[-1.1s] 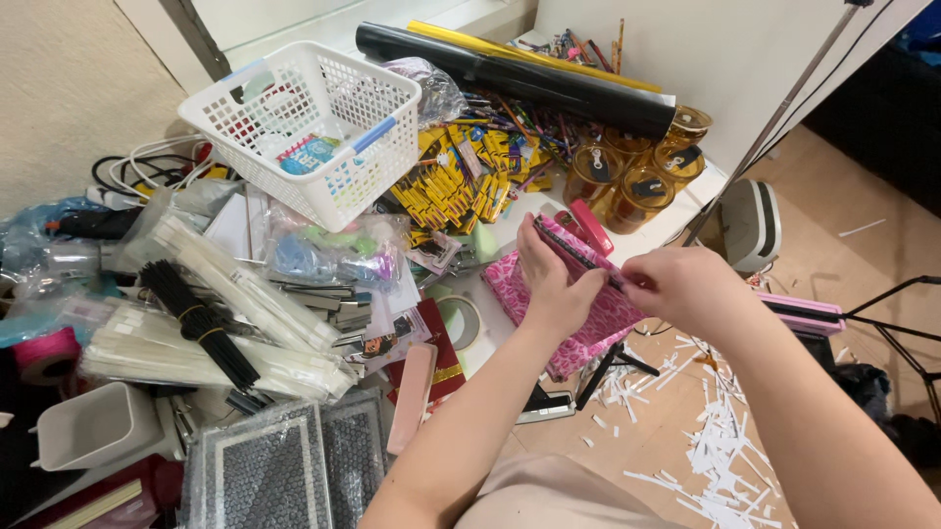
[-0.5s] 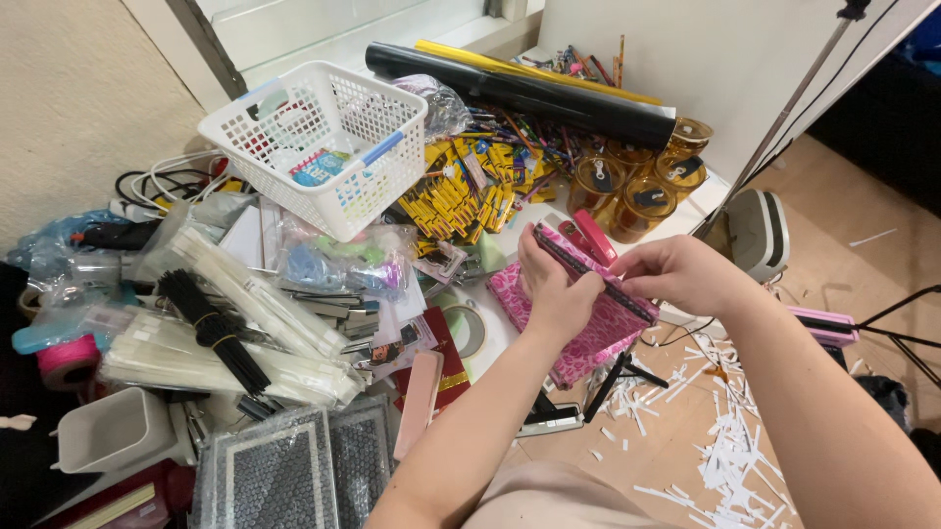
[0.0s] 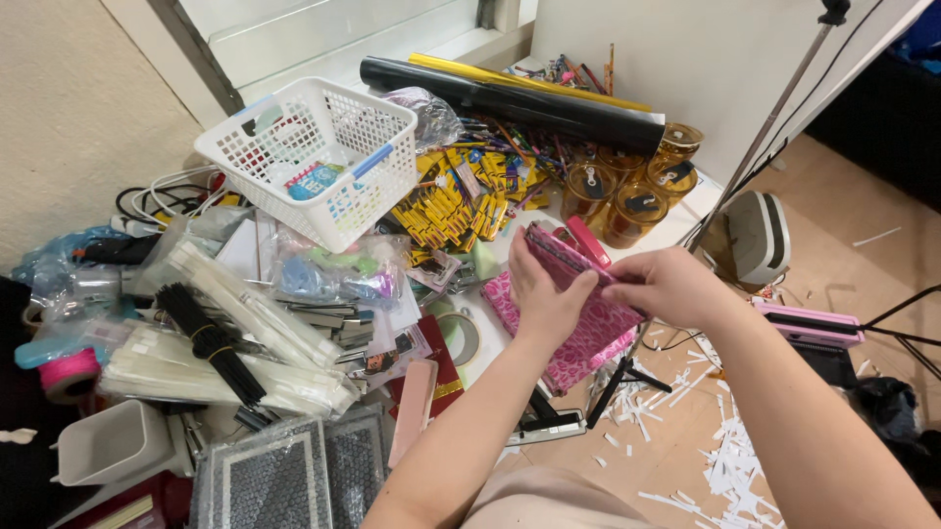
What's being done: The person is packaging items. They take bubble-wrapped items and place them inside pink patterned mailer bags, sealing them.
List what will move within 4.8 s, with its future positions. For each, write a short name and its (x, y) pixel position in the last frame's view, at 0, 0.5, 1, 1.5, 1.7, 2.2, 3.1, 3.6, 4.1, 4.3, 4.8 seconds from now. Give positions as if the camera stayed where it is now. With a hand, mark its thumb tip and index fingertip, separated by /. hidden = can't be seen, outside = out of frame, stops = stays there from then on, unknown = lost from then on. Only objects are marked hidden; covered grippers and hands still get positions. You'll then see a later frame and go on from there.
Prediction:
left hand: (595, 279)/(521, 227) (603, 271)/(534, 222) (600, 269)/(535, 225) (603, 263)/(544, 224) (606, 264)/(543, 221) (604, 269)/(543, 221) (566, 244)/(548, 212) (565, 241)/(573, 235) (573, 269)/(574, 250) (597, 286)/(602, 255) (584, 294)/(583, 270)
right hand: (608, 299)/(599, 283) (614, 303)/(608, 257) (628, 270)/(623, 246) (664, 309)/(660, 299) (652, 299)/(651, 282) (651, 303)/(641, 286) (631, 301)/(635, 287) (633, 299)/(634, 289) (629, 305)/(625, 293) (624, 303)/(623, 289) (625, 334)/(669, 273)

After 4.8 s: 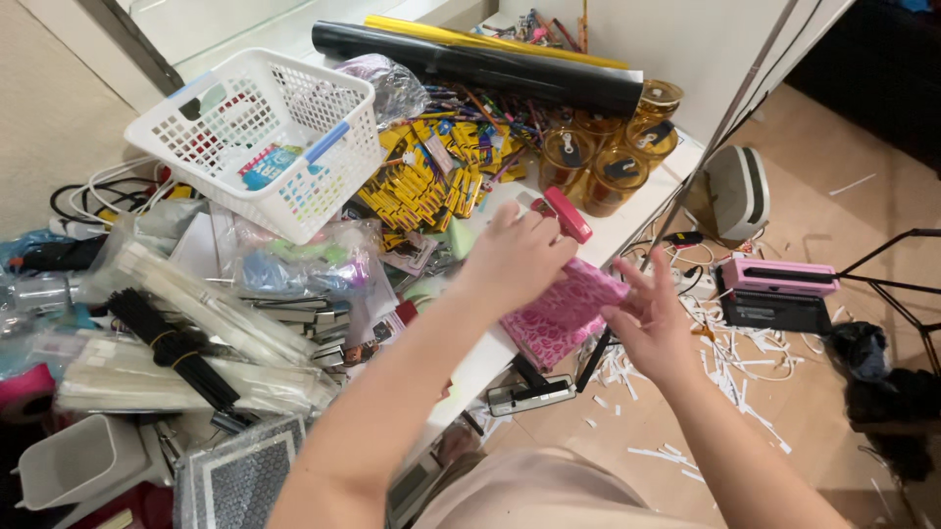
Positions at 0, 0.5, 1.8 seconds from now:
left hand: (564, 272)/(562, 247) (510, 257)/(502, 259) (487, 257)/(488, 243)
right hand: (607, 313)/(650, 248) (611, 339)/(593, 335) (579, 337)/(581, 320)

